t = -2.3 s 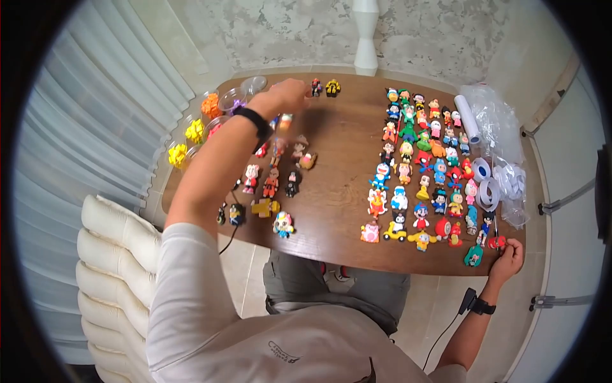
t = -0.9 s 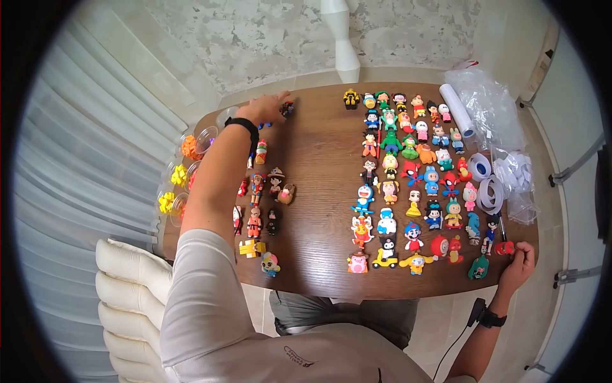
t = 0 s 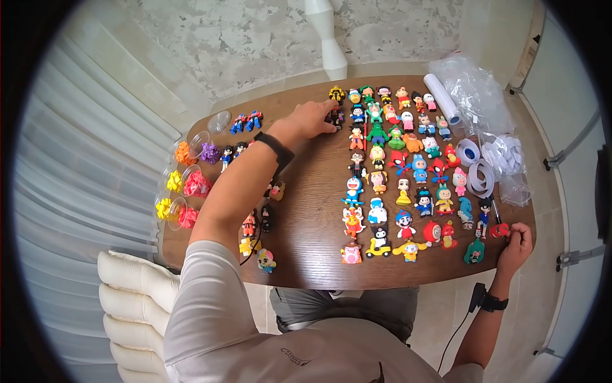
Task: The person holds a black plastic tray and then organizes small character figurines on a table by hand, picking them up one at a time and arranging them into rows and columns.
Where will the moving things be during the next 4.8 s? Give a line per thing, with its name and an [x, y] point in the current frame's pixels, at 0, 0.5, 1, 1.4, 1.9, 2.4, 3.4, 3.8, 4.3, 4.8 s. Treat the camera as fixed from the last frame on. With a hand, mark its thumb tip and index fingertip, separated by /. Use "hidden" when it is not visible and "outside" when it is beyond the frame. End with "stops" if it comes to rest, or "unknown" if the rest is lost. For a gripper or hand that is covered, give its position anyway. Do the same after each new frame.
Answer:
large red and blue robot figurine: [253, 121] [253, 121] [267, 122] [326, 146] [333, 148] stops
straw hat boy figurine: [267, 181] [267, 181] [267, 181] [267, 181] [267, 181] [267, 181] [267, 181] [288, 179] [320, 177] [331, 178]
left hand: [334, 129]/[335, 104] [310, 113]/[311, 100] [263, 126]/[266, 115] [322, 150]/[326, 132] [340, 126]/[344, 105] [333, 124]/[335, 101] [274, 146]/[279, 130] [264, 185]/[274, 167] [317, 175]/[327, 160] [327, 191]/[336, 156]

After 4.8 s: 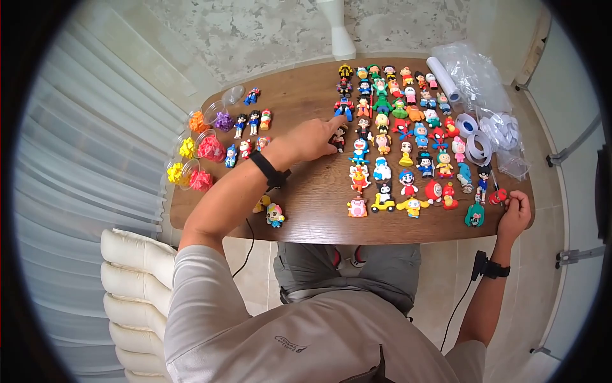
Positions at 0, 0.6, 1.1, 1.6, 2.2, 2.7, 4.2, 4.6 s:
black robed figurine: [279, 177] [279, 177] hidden hidden [291, 178] [332, 192] [340, 187] [340, 187]
rainbow-haired big-eyed figurine: [274, 215] [274, 215] [274, 215] [274, 215] [274, 215] hidden [336, 218] [336, 215]
left hand: [336, 150]/[344, 120] [284, 157]/[290, 141] [335, 171]/[334, 149] [340, 170]/[333, 148] [291, 189]/[294, 162] [331, 205]/[340, 176] [331, 234]/[334, 205] [334, 229]/[335, 203]

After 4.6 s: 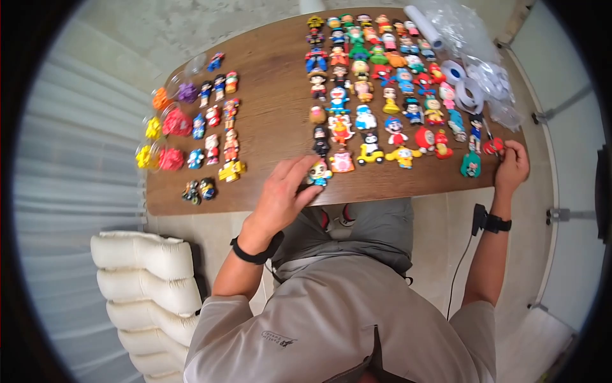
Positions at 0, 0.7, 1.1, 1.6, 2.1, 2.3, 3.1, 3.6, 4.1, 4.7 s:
small red, white and orange figurine: [231, 82] [231, 82] [231, 82] [231, 82] [247, 57] [277, 29] [295, 19] [294, 25] stops
small red and blue robot figurine: [215, 62] [215, 62] [215, 62] [215, 62] [215, 62] [215, 62] [215, 62] [220, 57] [275, 45] [297, 39]
left hand: [318, 188]/[316, 159] [315, 187]/[313, 157] [310, 190]/[302, 155] [225, 89]/[221, 72] [250, 65]/[244, 55] [283, 37]/[273, 29] [299, 27]/[288, 17] [219, 61]/[213, 58] [274, 55]/[265, 44] [303, 48]/[289, 37]

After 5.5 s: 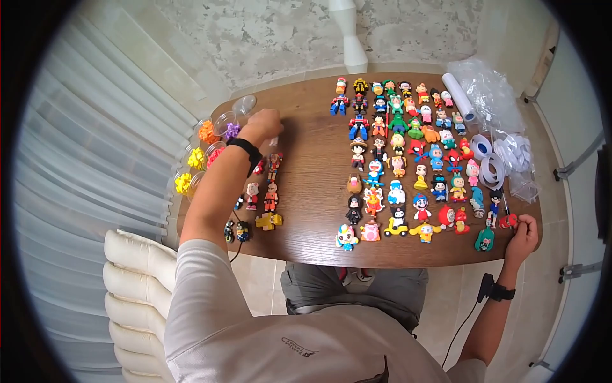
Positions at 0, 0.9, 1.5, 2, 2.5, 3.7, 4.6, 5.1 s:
black-haired figurine in blue jersey: [274, 140] [332, 133] stops
red and blue jester figurine: [274, 166] hidden hidden [334, 163] stops
red and white lucky cat figurine: [259, 167] [259, 167] [259, 167] [259, 167] hidden [329, 188] stops
bald figurine in orange outfit: [271, 196] [271, 196] [271, 196] [271, 196] [271, 196] hidden [283, 197] [294, 190]
left hand: [278, 126]/[274, 123] [338, 120]/[327, 114] [282, 163]/[274, 155] [337, 163]/[328, 149] [294, 143]/[286, 135] [331, 195]/[320, 181] [280, 190]/[278, 183] [295, 196]/[288, 181]

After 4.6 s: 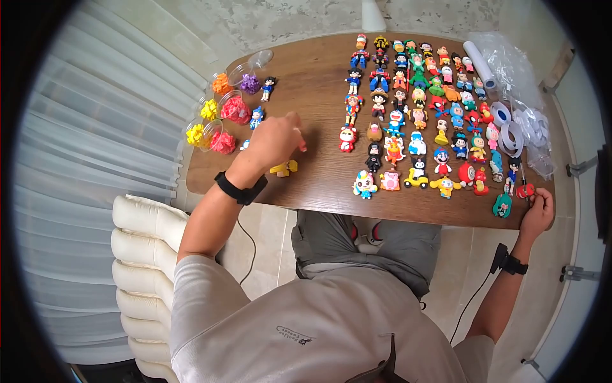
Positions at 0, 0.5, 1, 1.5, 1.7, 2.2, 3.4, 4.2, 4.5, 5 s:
bald figurine in orange outfit: [300, 142] [311, 135] [310, 128] [304, 128] [308, 125] [339, 165] [342, 172] stops
black-haired figurine in blue jersey: [268, 88] [268, 88] [268, 88] [268, 88] [268, 88] [268, 88] [268, 88] [268, 88] [268, 88] [287, 73]
left hand: [298, 133]/[296, 127] [313, 141]/[306, 126] [312, 135]/[304, 125] [298, 125]/[293, 120] [309, 135]/[306, 114] [341, 178]/[335, 155] [342, 189]/[335, 162] [273, 175]/[273, 162] [248, 148]/[248, 131] [272, 83]/[272, 81]

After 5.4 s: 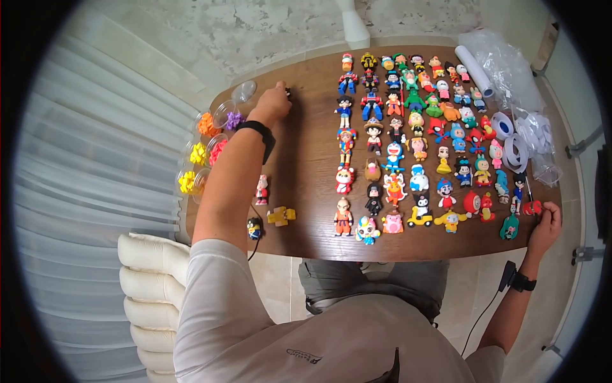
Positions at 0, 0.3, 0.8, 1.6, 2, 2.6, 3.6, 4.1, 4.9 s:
black-haired figurine in blue jersey: [287, 93] [325, 69] [331, 64] stops
light blue hooded figurine: hidden hidden hidden hidden hidden hidden [264, 146] [319, 89] [324, 92]
left hand: [287, 101]/[281, 89] [328, 76]/[316, 63] [331, 62]/[320, 51] [344, 62]/[344, 51] [332, 67]/[325, 56] [326, 68]/[321, 56] [266, 154]/[257, 144] [325, 94]/[309, 95] [315, 91]/[309, 78]

